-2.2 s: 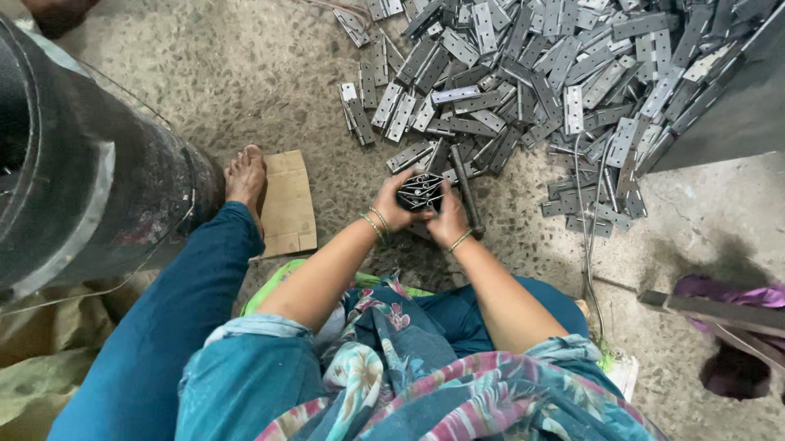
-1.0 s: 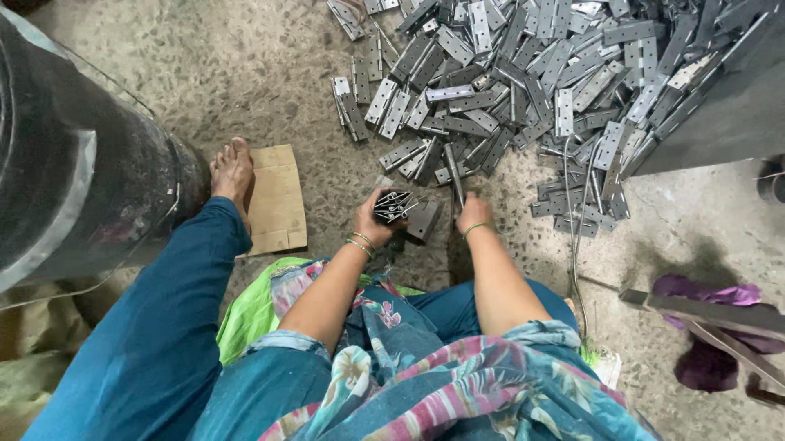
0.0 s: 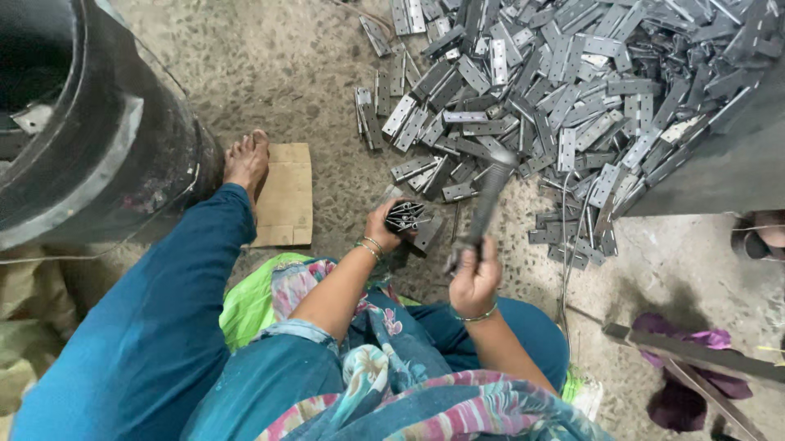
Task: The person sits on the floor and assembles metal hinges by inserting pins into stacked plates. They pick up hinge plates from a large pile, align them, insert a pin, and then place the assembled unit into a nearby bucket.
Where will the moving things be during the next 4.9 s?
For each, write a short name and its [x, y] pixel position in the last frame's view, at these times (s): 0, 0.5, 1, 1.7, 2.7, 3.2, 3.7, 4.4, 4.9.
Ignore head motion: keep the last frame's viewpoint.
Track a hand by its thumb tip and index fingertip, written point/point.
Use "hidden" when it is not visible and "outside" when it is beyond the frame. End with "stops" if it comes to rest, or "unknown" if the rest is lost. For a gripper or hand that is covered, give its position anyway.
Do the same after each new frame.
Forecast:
long steel bolt: [482, 211] [542, 246] [519, 256] [431, 201] [456, 189] [459, 202] [504, 197] [417, 213] [424, 209]
right hand: [462, 246]/[459, 237] [491, 266]/[485, 251] [460, 250]/[466, 243] [437, 228]/[443, 234] [460, 233]/[458, 228] [458, 246]/[453, 247] [485, 243]/[473, 240] [431, 237]/[442, 239] [427, 235]/[437, 239]

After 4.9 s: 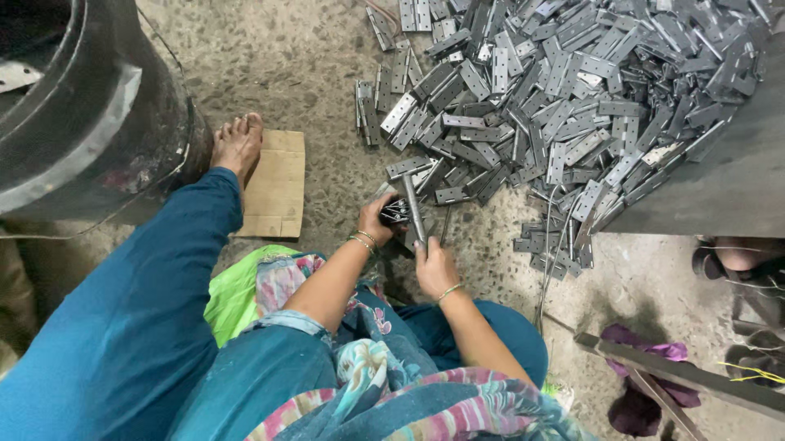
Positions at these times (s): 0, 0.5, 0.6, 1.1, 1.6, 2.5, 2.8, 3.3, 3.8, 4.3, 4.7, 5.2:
stack of metal hinges: [395, 212] [394, 213] [398, 208] [394, 208] [397, 206] [402, 209] [405, 209] [398, 210] [391, 215] [401, 217] [400, 46] outside
long steel bolt: [415, 213] [414, 214] [427, 206] [431, 202] [422, 193] [518, 228] [392, 215] [426, 200] [442, 213] stops
left hand: [407, 231]/[399, 197] [405, 228]/[398, 194] [405, 228]/[397, 195] [400, 223]/[394, 195] [406, 225]/[399, 193] [404, 227]/[397, 193] [398, 227]/[399, 194] [400, 227]/[395, 195] [398, 235]/[391, 201] [400, 210]/[393, 204] [371, 53]/[386, 39] outside
right hand: [416, 238]/[425, 243] [420, 238]/[424, 244] [430, 241]/[428, 247] [414, 243]/[425, 241] [411, 234]/[414, 225] [474, 246]/[468, 235] [403, 242]/[410, 248] [430, 230]/[432, 238] [406, 234]/[406, 208] [435, 221]/[445, 194] [466, 211]/[470, 219] [462, 206]/[462, 203]

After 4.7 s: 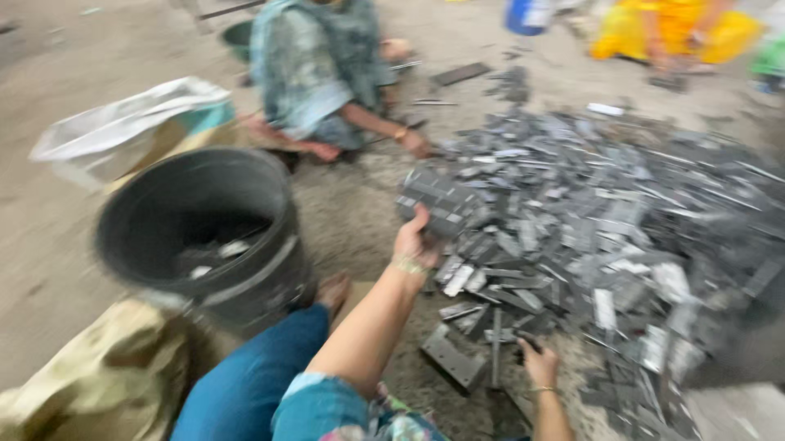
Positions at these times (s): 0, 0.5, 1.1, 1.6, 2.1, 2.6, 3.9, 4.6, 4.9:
stack of metal hinges: [438, 202] [205, 173] [233, 231] stops
single steel hinge: hidden hidden hidden hidden hidden [530, 297] [530, 297] [462, 304] [461, 304]
left hand: [421, 207]/[432, 200] [217, 128]/[172, 132] [226, 200]/[175, 161] [216, 219]/[174, 196] [228, 204]/[189, 169] [408, 260]/[430, 227] [429, 309]/[437, 292] [459, 304]/[459, 278] [463, 304]/[459, 283]
right hand: [517, 332]/[525, 342] [512, 325]/[512, 324] [501, 342]/[506, 339] [505, 335]/[512, 335] [514, 336]/[518, 328] [552, 354]/[561, 352] [530, 311]/[533, 303] [468, 329]/[470, 311] [470, 327]/[470, 312]

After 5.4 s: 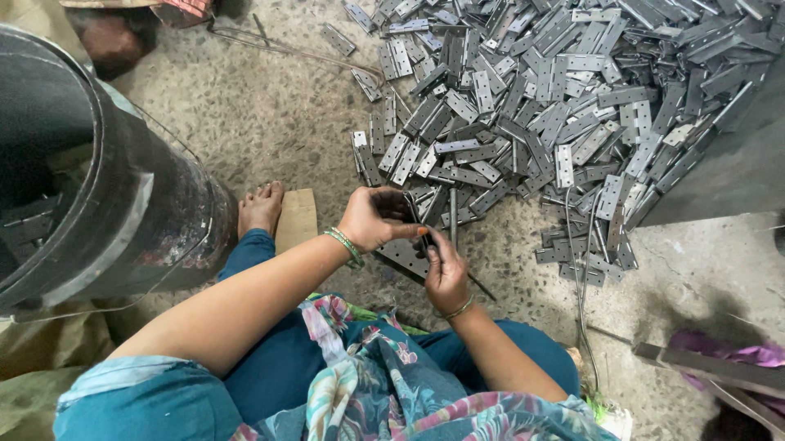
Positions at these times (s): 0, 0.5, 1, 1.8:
single steel hinge: [417, 223] [416, 227] [401, 229] [328, 211]
left hand: [419, 232]/[413, 212] [406, 229]/[408, 210] [389, 226]/[392, 206] [334, 210]/[337, 197]
right hand: [433, 248]/[431, 229] [438, 236]/[432, 228] [423, 240]/[416, 232] [483, 200]/[513, 195]

